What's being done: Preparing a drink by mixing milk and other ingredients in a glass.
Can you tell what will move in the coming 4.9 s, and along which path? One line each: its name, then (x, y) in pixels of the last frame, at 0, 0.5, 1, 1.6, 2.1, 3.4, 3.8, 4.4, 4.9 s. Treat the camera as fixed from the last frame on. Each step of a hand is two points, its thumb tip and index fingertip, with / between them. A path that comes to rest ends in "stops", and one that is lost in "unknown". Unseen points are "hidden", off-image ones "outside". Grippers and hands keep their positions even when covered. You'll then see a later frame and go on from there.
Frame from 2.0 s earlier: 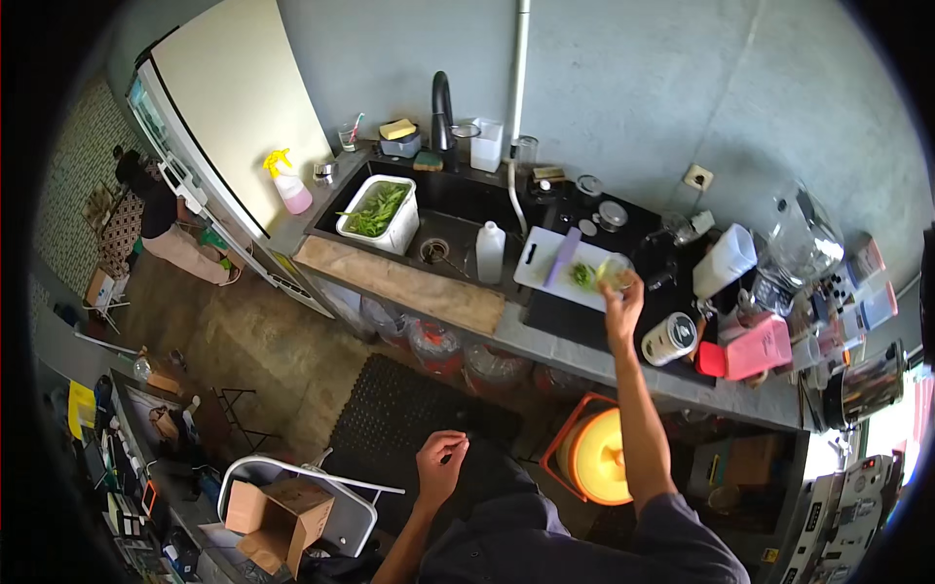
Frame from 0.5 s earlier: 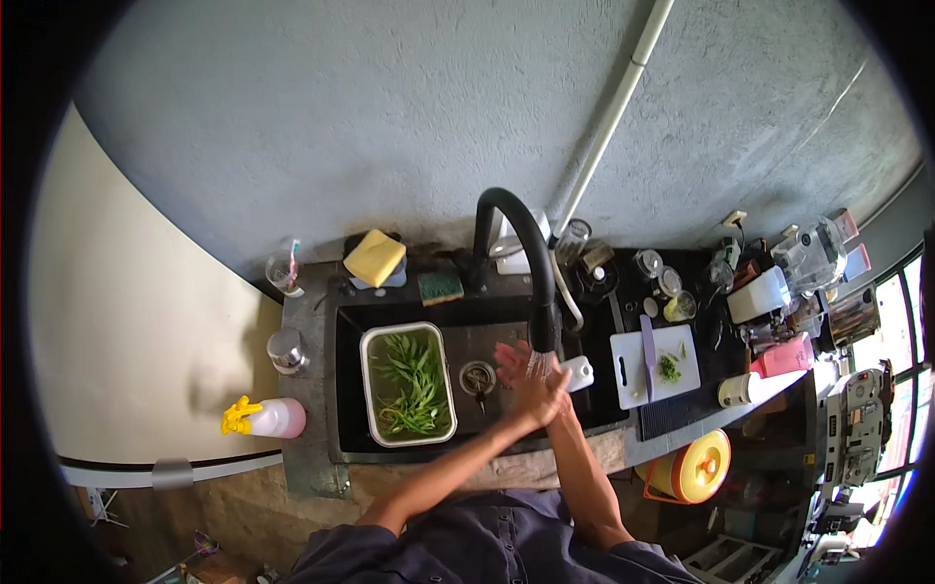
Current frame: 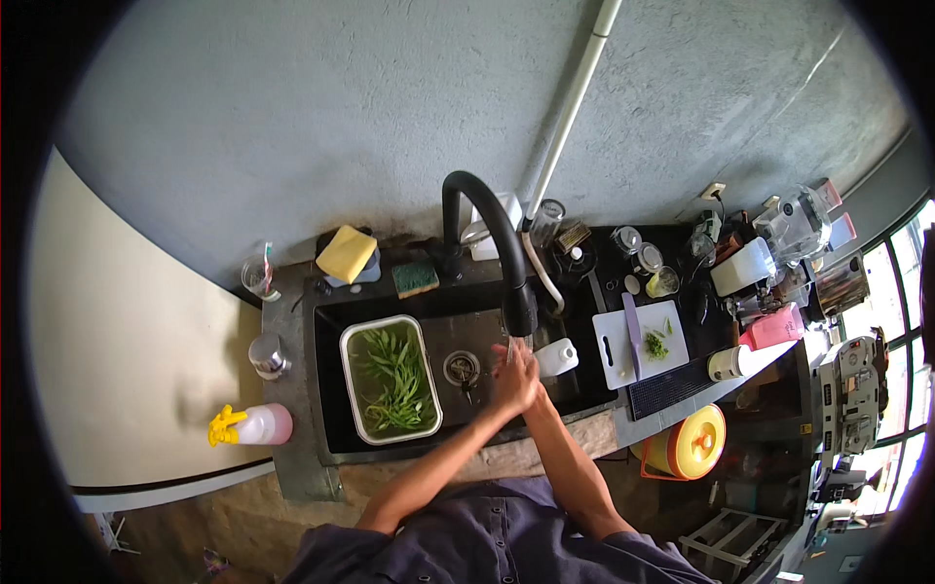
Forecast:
left hand: (537, 360)/(530, 331) (528, 364)/(519, 360) (421, 256)/(410, 228) (483, 373)/(489, 360) (630, 479)/(636, 472) (778, 458)/(777, 448) (777, 471)/(774, 479) (770, 475)/(764, 484) (795, 453)/(784, 473)
right hand: (511, 350)/(497, 344) (513, 327)/(493, 330) (526, 365)/(512, 365) (523, 397)/(532, 386) (654, 477)/(669, 453) (786, 456)/(781, 460) (786, 483)/(781, 476) (777, 473)/(768, 470) (791, 489)/(790, 483)

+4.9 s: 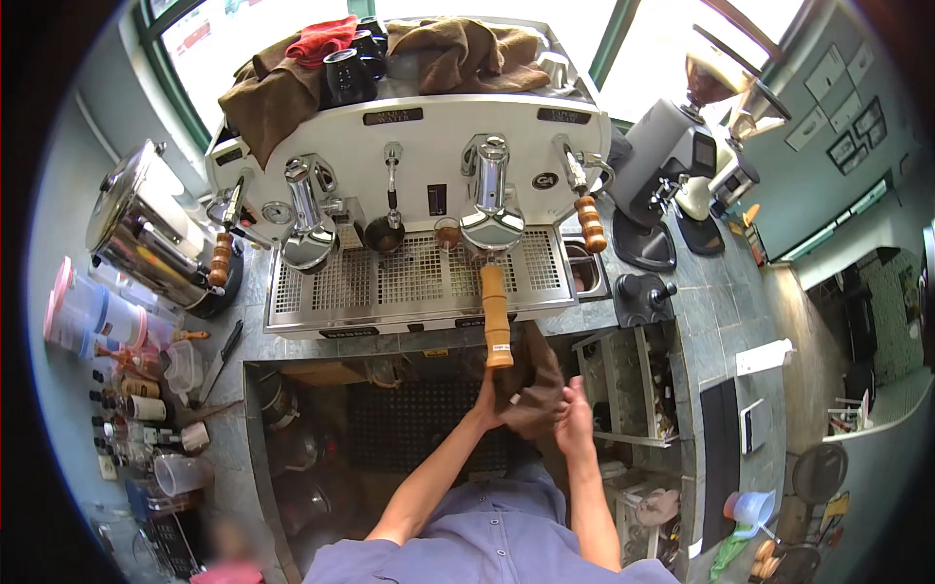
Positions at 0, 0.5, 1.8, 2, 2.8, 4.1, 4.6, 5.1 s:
brown hand towel: (532, 383) (510, 388) (503, 372) (490, 380) hidden (502, 352) stops
small clear glass: hidden hidden hidden hidden hidden (592, 528) (710, 375) (702, 361)
left hand: (493, 360)/(529, 373) (508, 371)/(528, 383) (503, 378)/(509, 380) (476, 389)/(475, 386) (524, 563)/(525, 565) (588, 543)/(585, 516) (640, 431)/(634, 400) (551, 406)/(543, 412)
right hand: (568, 386)/(552, 389) (555, 381)/(553, 376) (480, 423)/(497, 406) (519, 467)/(526, 453) (617, 491)/(629, 490) (590, 551)/(610, 533) (692, 377)/(709, 368) (691, 364)/(708, 353)

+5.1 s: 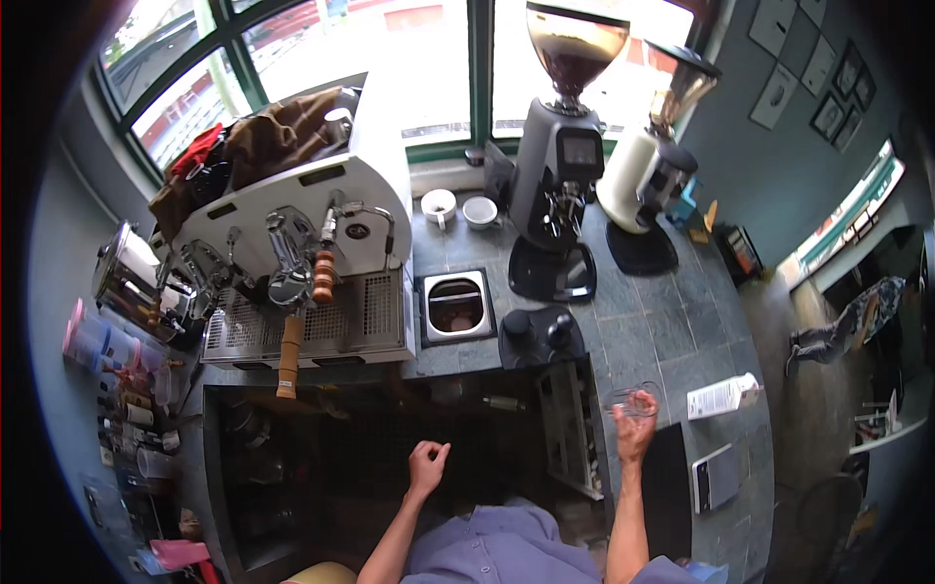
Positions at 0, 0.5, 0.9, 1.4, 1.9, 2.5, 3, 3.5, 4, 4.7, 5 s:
small clear glass: (631, 404) (510, 543) (528, 569) hidden hidden hidden hidden hidden hidden hidden hidden
wide textured drinking glass: hidden hidden hidden hidden hidden hidden (593, 583) (538, 577) (653, 462) stops
left hand: (448, 446)/(441, 451) (496, 527)/(498, 538) (499, 568)/(490, 564) outside outside outside outside (518, 571)/(522, 556) (612, 475)/(627, 444) (442, 448)/(416, 443) (415, 390)/(400, 382)
right hand: (615, 408)/(641, 394) (506, 547)/(533, 538) (527, 574)/(544, 576) (574, 543)/(592, 542) (580, 535)/(590, 534) (607, 545)/(613, 541) (597, 567)/(602, 576) (523, 576)/(574, 567) (633, 468)/(689, 449) (479, 468)/(479, 456) (429, 410)/(432, 396)

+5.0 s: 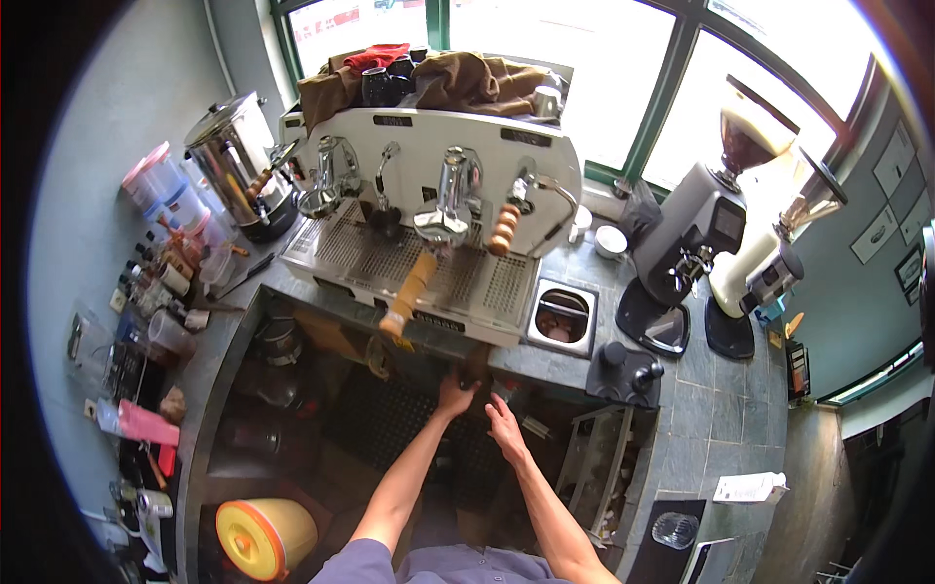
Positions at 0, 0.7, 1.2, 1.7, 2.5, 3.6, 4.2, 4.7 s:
brown hand towel: (472, 368) (503, 390) (492, 394) hidden hidden hidden hidden hidden
left hand: (477, 379)/(464, 366) (498, 410)/(492, 421) (461, 453)/(456, 457) (362, 549)/(362, 553) outside unknown
right hand: (487, 403)/(492, 392) (516, 403)/(513, 413) (490, 443)/(485, 444) (370, 537)/(368, 544) outside unknown

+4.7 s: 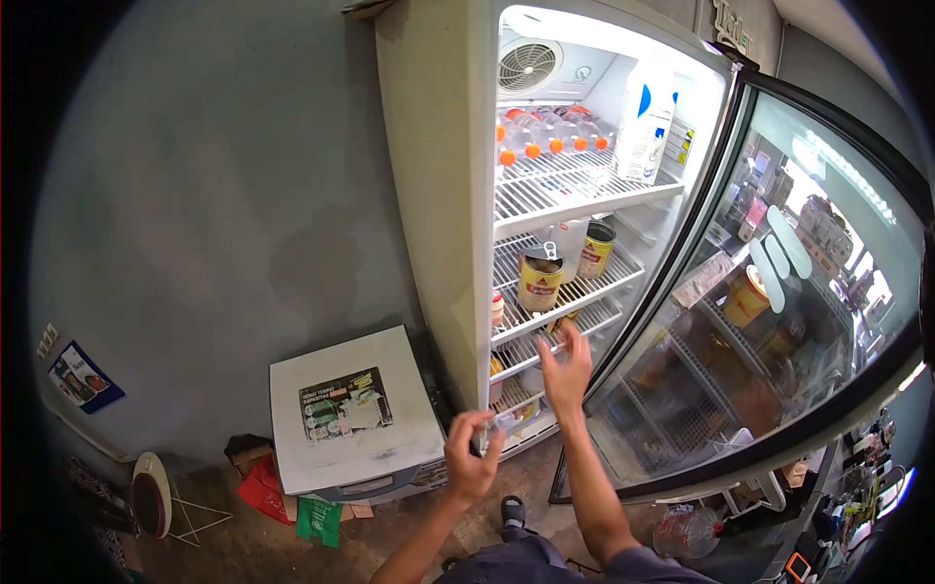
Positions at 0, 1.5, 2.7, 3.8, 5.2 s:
squeeze bottle of dark syrup: hidden (489, 219) (683, 519) (761, 352) (864, 333)
left hand: (501, 433)/(492, 417) (483, 332)/(457, 313) (566, 546)/(584, 522) (773, 353)/(768, 336) (854, 311)/(852, 316)
right hand: (537, 350)/(560, 333) (465, 223)/(485, 204) (701, 531)/(732, 482) (753, 359)/(765, 343) (875, 334)/(867, 333)

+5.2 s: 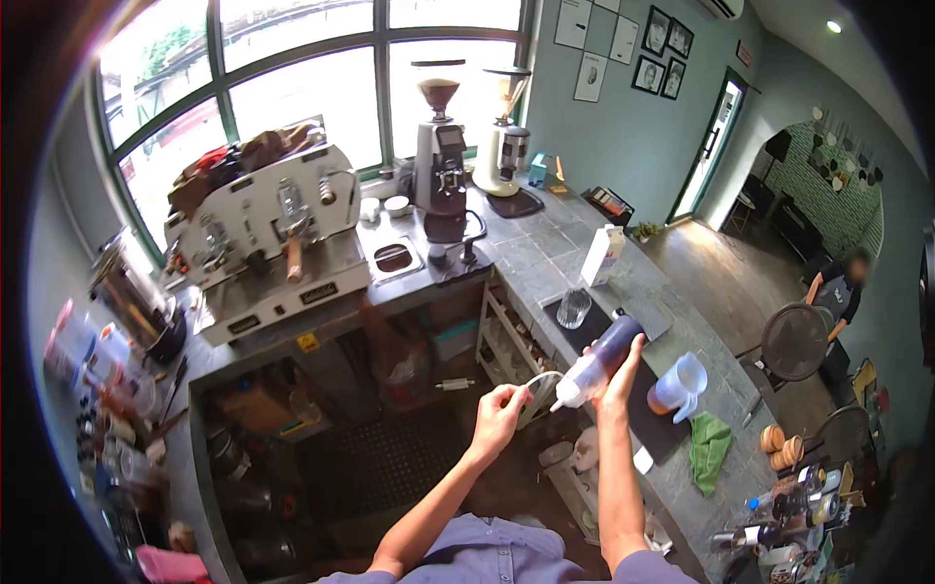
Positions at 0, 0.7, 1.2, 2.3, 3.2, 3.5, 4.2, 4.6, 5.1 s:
squeeze bottle of dark syrup: (600, 362) (608, 285) (608, 289) (615, 291) (616, 294) (617, 294) (623, 291) (625, 299) (626, 301)
left hand: (528, 390)/(532, 401) (547, 306)/(545, 310) (548, 304)/(547, 310) (553, 313)/(555, 314) (557, 317)/(556, 317) (559, 315)/(555, 315) (565, 312)/(564, 309) stops
right hand: (644, 337)/(603, 343) (641, 276)/(613, 270) (645, 290)/(619, 279) (655, 286)/(628, 273) (657, 290)/(632, 277) (658, 292)/(635, 278) (664, 293)/(636, 278) (667, 305)/(649, 288) (665, 307)/(641, 291)

